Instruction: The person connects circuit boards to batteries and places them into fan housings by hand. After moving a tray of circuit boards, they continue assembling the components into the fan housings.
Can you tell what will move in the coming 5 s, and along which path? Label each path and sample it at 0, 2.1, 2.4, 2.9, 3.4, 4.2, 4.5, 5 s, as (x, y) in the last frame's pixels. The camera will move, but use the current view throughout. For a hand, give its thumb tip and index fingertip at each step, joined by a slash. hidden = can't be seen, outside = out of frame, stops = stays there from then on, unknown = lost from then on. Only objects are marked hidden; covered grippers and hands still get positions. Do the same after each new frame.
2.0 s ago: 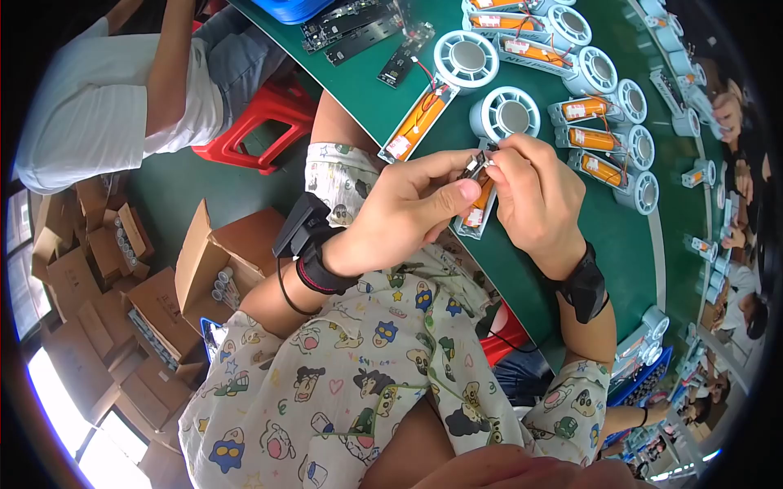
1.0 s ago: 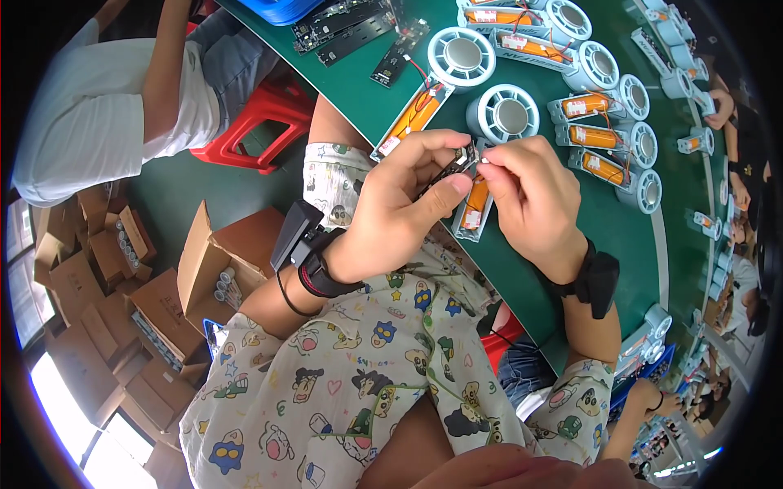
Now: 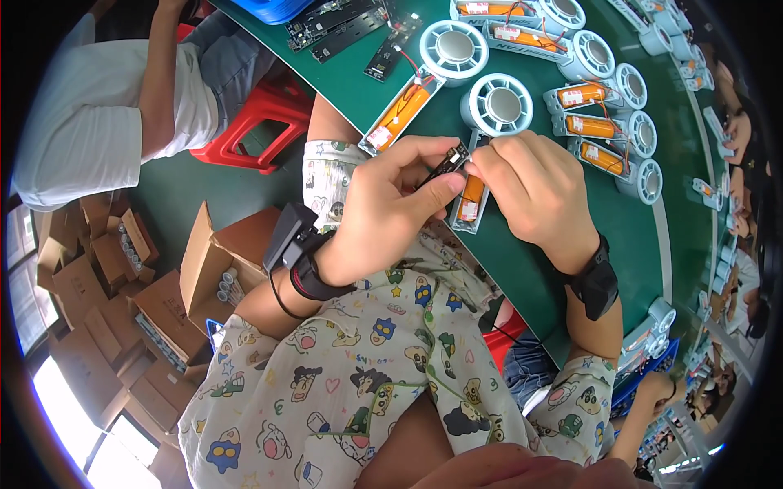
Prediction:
black circuit board: (447, 164) (460, 158) (461, 161) (443, 153) (462, 145) (461, 171) (475, 164) (476, 163)
light blue fan housing with battery: (487, 142) (487, 142) (487, 142) (487, 142) (485, 145) (504, 144) stops
left hand: (458, 179)/(452, 141) (471, 181)/(484, 145) (470, 180)/(485, 145) (468, 171)/(486, 149) (463, 156)/(468, 122) (443, 179)/(467, 154) (466, 190)/(482, 151) (478, 188)/(494, 142)
right hand: (480, 170)/(487, 157) (509, 164)/(503, 149) (505, 167)/(501, 152) (495, 171)/(492, 158) (496, 195)/(484, 178) (499, 155)/(509, 144) (505, 157)/(511, 143) (515, 164)/(520, 165)

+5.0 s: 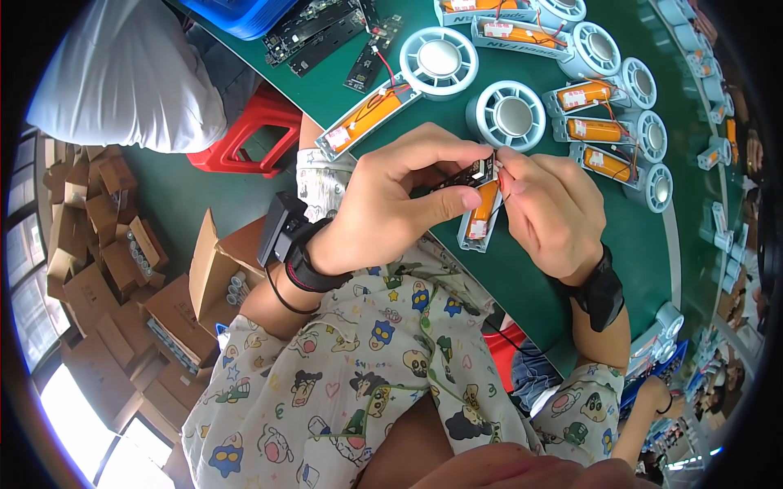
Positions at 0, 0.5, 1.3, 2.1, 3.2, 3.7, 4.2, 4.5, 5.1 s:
black circuit board: (467, 176) (468, 171) (442, 172) (483, 160) (486, 165) stops
left hand: (471, 203)/(487, 153) (466, 197)/(485, 149) (458, 197)/(476, 155) (485, 185)/(488, 144) (492, 187)/(484, 149) (492, 182)/(484, 148) (493, 185)/(485, 150) stops
right hand: (512, 175)/(515, 179) (505, 176)/(514, 174) (520, 179)/(508, 151) (518, 158)/(515, 145) (514, 185)/(511, 150) (519, 189)/(515, 153) (522, 184)/(517, 150) (530, 200)/(518, 152) (522, 185)/(517, 149)

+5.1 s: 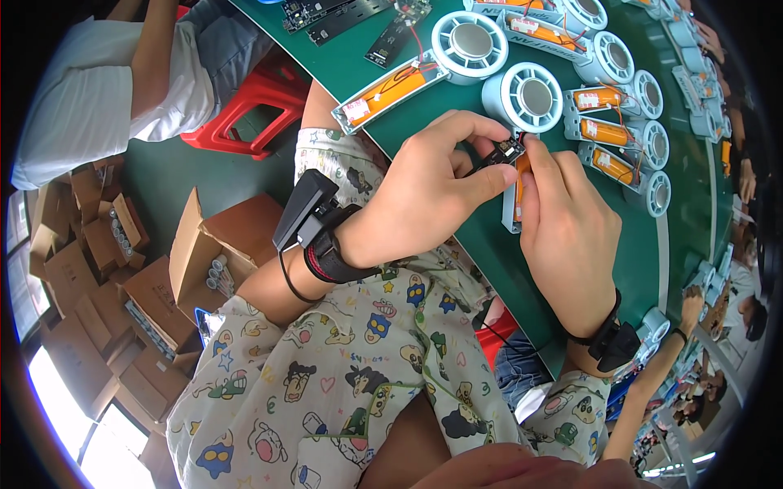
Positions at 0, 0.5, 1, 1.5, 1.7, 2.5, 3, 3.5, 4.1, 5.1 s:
black circuit board: (503, 154) (511, 153) (521, 206) (550, 196) (554, 196) (559, 199) (568, 180) (709, 100) hidden (719, 104)
light blue fan housing with battery: (521, 138) (517, 136) (520, 143) (522, 140) (523, 136) (524, 133) (523, 118) (672, 59) hidden outside
light blue fan housing with battery: hidden hidden hidden hidden hidden hidden (718, 221) (718, 221) (718, 221) (725, 98)
left hand: (507, 180)/(500, 144) (502, 174)/(498, 139) (505, 170)/(495, 141) (519, 171)/(499, 147) (519, 167)/(501, 142) (523, 163)/(501, 168) (503, 163)/(497, 112) (657, 51)/(655, 45) (698, 141)/(697, 129) (713, 80)/(706, 55)
right hand: (532, 177)/(530, 143) (526, 185)/(523, 141) (546, 174)/(549, 152) (536, 142)/(538, 140) (539, 135)/(540, 134) (539, 138)/(537, 132) (523, 147)/(530, 128) (488, 148)/(489, 139) (461, 149)/(462, 141) (450, 149)/(450, 135)

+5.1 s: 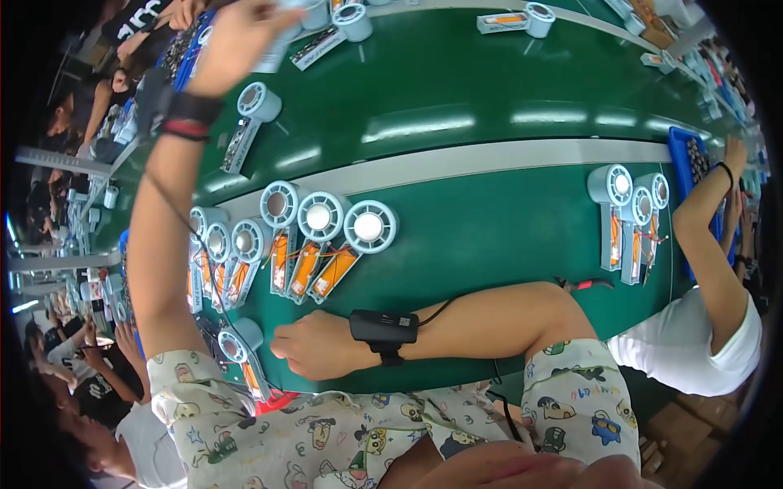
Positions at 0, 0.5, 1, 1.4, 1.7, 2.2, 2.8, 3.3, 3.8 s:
light blue fan housing with battery: (246, 357) (246, 357) (246, 357) (246, 357) (246, 357) (246, 357) (246, 357) (251, 354) (286, 347)
black circuit board: hidden hidden hidden hidden hidden hidden (213, 322) (233, 358) (268, 374)
light blue fan housing with battery: (284, 37) (383, 79) (477, 139) (430, 189) (399, 170) (437, 158) (385, 257) stops
light blue fan housing with battery: (516, 21) (497, 33) (505, 155) (473, 221) (440, 175) (480, 162) (435, 246) stops
left hand: (295, 21)/(276, 19) (496, 46)/(488, 30) (508, 167)/(479, 141) (456, 253)/(435, 239) (467, 225)/(460, 213) (462, 212)/(450, 201) (222, 325)/(213, 321) (239, 359)/(226, 354) (268, 374)/(255, 362)
right hand: (296, 358)/(289, 352) (282, 362)/(276, 351) (289, 361)/(292, 354) (293, 355)/(277, 344) (333, 359)/(328, 355) (328, 370)/(308, 365) (321, 339)/(304, 345) (261, 322)/(228, 334) (296, 324)/(264, 334)

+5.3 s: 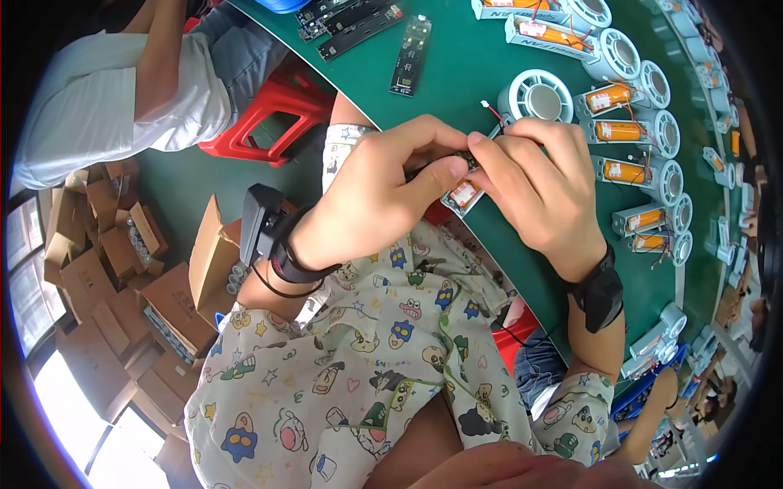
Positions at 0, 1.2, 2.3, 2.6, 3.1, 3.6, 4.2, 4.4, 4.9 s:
black circuit board: (458, 161) (444, 150) (473, 151) (475, 156) (473, 150) (479, 163) (492, 158) (485, 154) (466, 144)
left hand: (459, 169)/(470, 145) (454, 168)/(457, 124) (470, 172)/(483, 134) (477, 168)/(493, 131) (476, 166)/(501, 130) (477, 180)/(497, 145) (477, 168)/(501, 132) (475, 164)/(501, 130) (469, 164)/(491, 126)
right hand: (489, 168)/(487, 143) (523, 176)/(533, 155) (503, 168)/(515, 157) (518, 154)/(525, 142) (514, 157)/(519, 142) (516, 168)/(526, 163) (517, 148)/(517, 110) (521, 137)/(506, 107) (534, 149)/(530, 127)

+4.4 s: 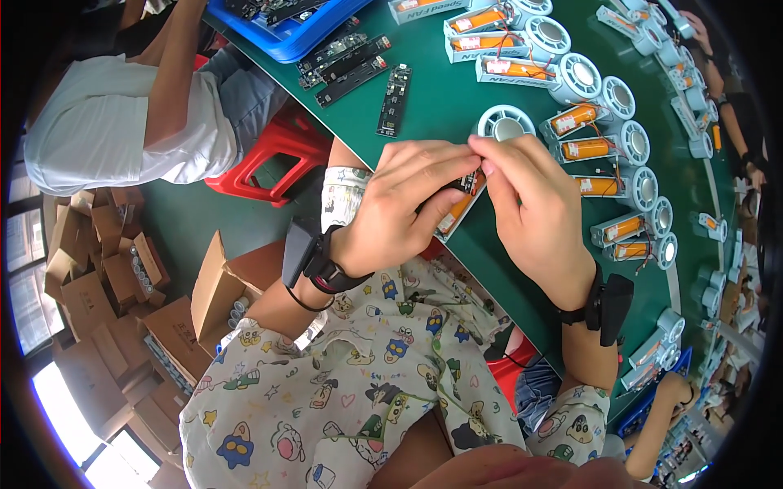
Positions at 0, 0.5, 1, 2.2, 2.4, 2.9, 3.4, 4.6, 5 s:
black circuit board: (461, 183) (445, 176) (449, 181) (461, 178) (449, 180) (466, 177) (458, 188) (493, 204) (486, 188)
left hand: (455, 194)/(474, 160) (449, 194)/(465, 158) (446, 195)/(465, 167) (449, 195)/(477, 161) (463, 197)/(478, 157) (469, 196)/(476, 159) (469, 201)/(471, 165) (488, 193)/(469, 181) (480, 173)/(459, 170)
right hand: (492, 165)/(476, 140) (505, 175)/(498, 156) (478, 190)/(478, 179) (495, 190)/(501, 177) (489, 195)/(490, 176) (503, 181)/(501, 171) (502, 193)/(499, 174) outside unknown

